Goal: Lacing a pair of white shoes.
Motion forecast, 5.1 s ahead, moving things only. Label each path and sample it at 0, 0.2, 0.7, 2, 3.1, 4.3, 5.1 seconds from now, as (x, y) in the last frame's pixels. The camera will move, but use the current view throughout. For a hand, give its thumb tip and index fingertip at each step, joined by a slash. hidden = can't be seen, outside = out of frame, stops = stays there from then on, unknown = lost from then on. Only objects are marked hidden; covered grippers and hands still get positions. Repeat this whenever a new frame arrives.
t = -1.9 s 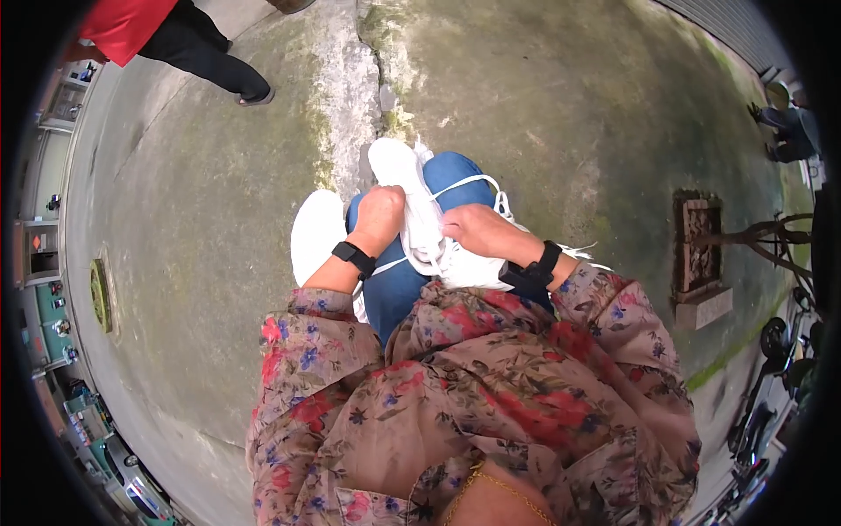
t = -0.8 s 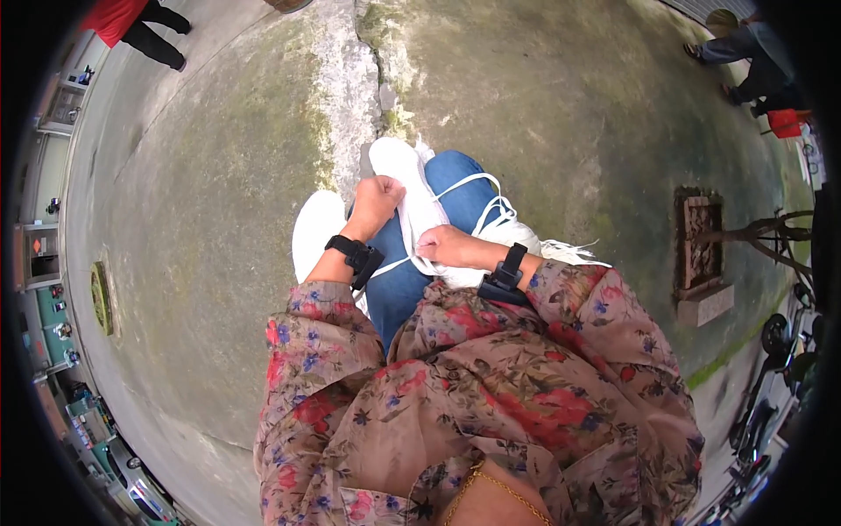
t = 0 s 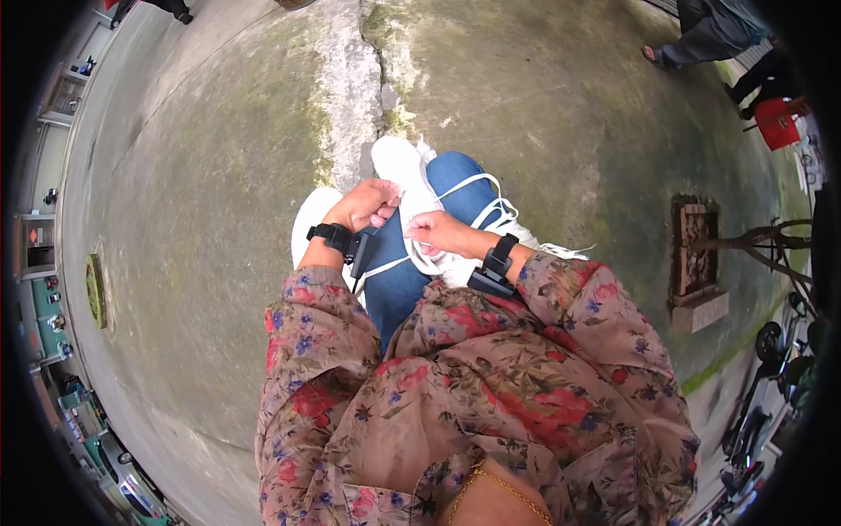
flat white shoelace: (449, 191) (450, 193) (446, 193) (417, 186) (411, 193) (433, 183) (432, 186)
left hand: (401, 189)/(398, 197) (400, 193)/(398, 200) (394, 186)/(393, 195) (143, 258)/(149, 256) (397, 215)/(398, 215) (396, 192)/(393, 197) (399, 201)/(395, 207)
right hand: (405, 233)/(409, 241) (410, 243)/(411, 250) (443, 260)/(453, 260) (713, 85)/(705, 77) (444, 196)/(444, 198) (436, 190)/(446, 187) (438, 198)/(449, 195)

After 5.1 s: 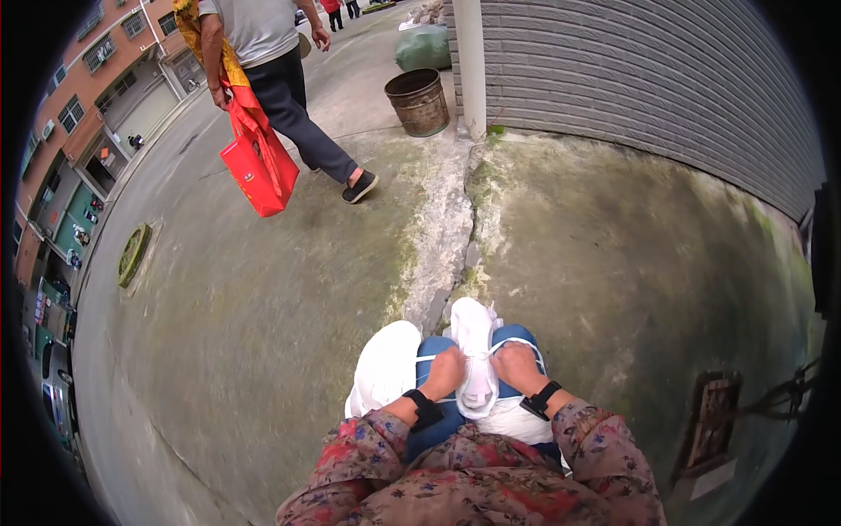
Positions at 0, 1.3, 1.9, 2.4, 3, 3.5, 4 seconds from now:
flat white shoelace: (491, 351) (491, 353) (503, 343) (515, 331) (553, 351) (493, 373) (502, 382)
left hand: (462, 355)/(457, 359) (461, 371)/(461, 367) (485, 352)/(485, 349) (492, 322)/(486, 307) (487, 319)/(489, 312) (460, 349)/(462, 346) (461, 345)/(463, 344)
right hand: (493, 362)/(502, 362) (495, 368)/(500, 366) (495, 365)/(498, 362) (491, 366)/(491, 365) (793, 278)/(790, 283) (489, 376)/(498, 370) (514, 406)/(523, 407)

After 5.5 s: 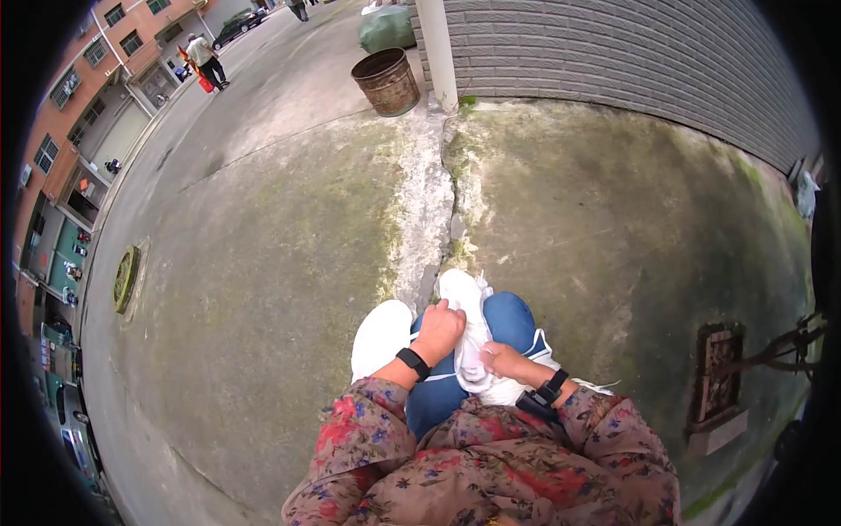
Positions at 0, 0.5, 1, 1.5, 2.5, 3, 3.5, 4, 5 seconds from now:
flat white shoelace: (486, 337) (552, 304) (562, 312) (490, 328) (466, 334) (470, 332) (476, 336) (470, 333) (467, 330)
left hand: (456, 326)/(456, 324) (454, 323)/(452, 322) (509, 341)/(509, 336) (275, 268)/(282, 275) (397, 365)/(395, 356) (273, 289)/(285, 291) (259, 283)/(271, 285) (445, 341)/(447, 349) (448, 341)/(447, 343)
right hand: (480, 355)/(487, 362) (747, 227)/(741, 242) (768, 190)/(754, 205) (696, 231)/(692, 244) (496, 331)/(500, 334) (653, 266)/(650, 264) (723, 286)/(722, 289) (494, 347)/(494, 347) (493, 336)/(498, 339)

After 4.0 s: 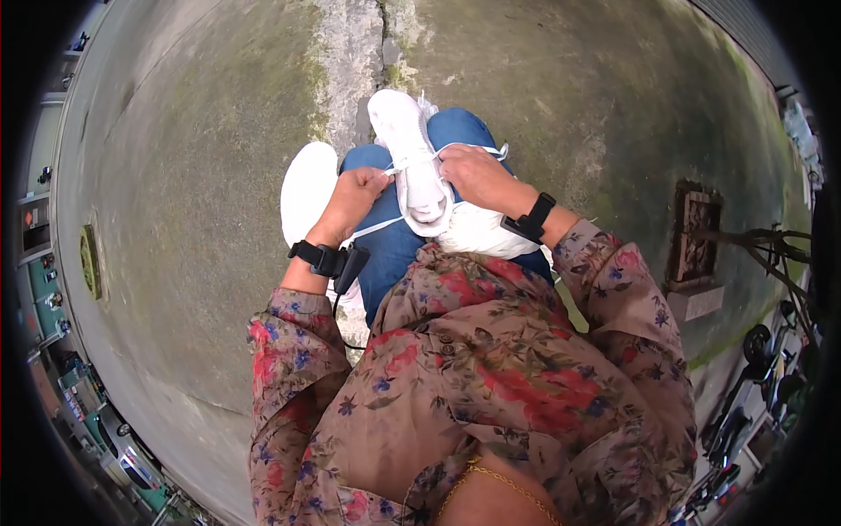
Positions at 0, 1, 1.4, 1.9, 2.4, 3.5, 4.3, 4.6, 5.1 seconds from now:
flat white shoelace: (415, 162) (412, 159) (431, 152) (418, 160) (446, 140) (503, 153) (435, 150) (441, 149) (468, 134)
left hand: (385, 177)/(389, 186) (390, 176)/(390, 179) (402, 168)/(397, 172) (398, 181)/(394, 179) (412, 143)/(409, 143) (407, 158)/(404, 148) (375, 178)/(375, 179) (379, 169)/(377, 163) (420, 140)/(425, 158)

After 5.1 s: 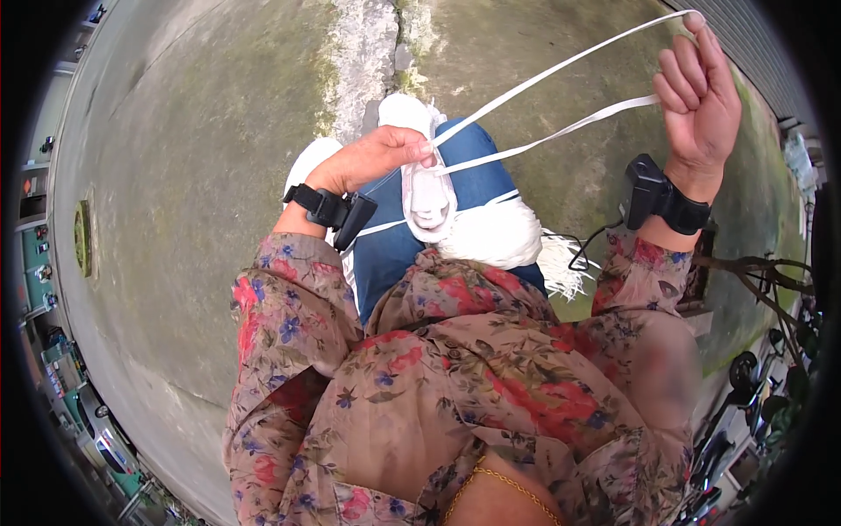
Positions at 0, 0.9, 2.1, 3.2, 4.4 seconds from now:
flat white shoelace: (480, 142) (422, 176) (425, 171) (424, 165) (433, 161)
left hand: (430, 146)/(432, 164) (424, 190)/(420, 192) (417, 180)/(426, 184) (423, 181)/(417, 182) (421, 166)/(422, 169)
right hand: (703, 36)/(676, 16) (438, 179)/(443, 182) (432, 176)/(427, 167) (428, 163)/(424, 167) (448, 161)/(450, 173)

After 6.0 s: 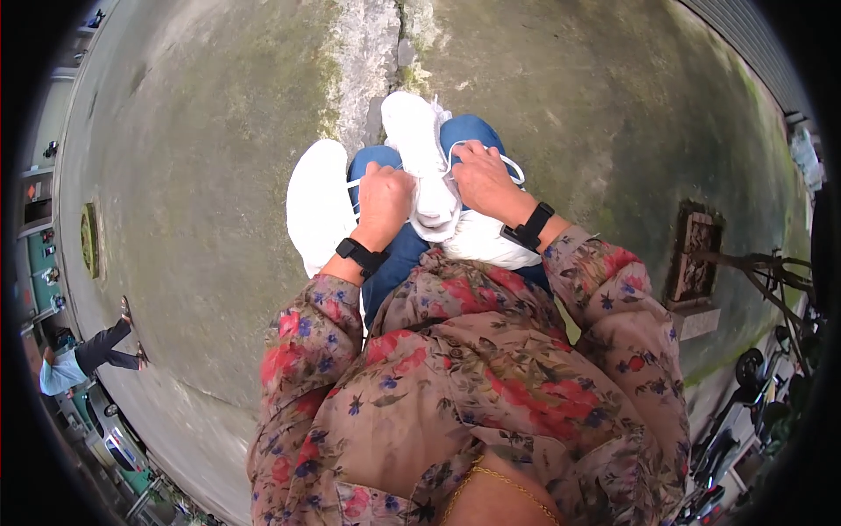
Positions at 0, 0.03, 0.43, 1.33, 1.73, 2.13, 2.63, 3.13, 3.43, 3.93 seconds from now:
flat white shoelace: (434, 176) (434, 176) (427, 176) (465, 147) (468, 146) (477, 153) (483, 155) (418, 178) (414, 174) (431, 173)
left hand: (407, 185)/(401, 188) (407, 185)/(402, 186) (407, 200)/(393, 195) (452, 155)/(441, 142) (454, 150)/(456, 150) (476, 146)/(472, 142) (426, 144)/(426, 145) (402, 174)/(401, 164) (390, 169)/(393, 161) (398, 169)/(403, 164)
right hand: (462, 182)/(463, 180) (462, 183)/(463, 181) (453, 187)/(459, 186) (454, 184)/(462, 177) (464, 180)/(458, 177) (471, 190)/(471, 189) (678, 88)/(661, 73) (426, 200)/(427, 211) (417, 192)/(420, 198) (493, 172)/(484, 186)

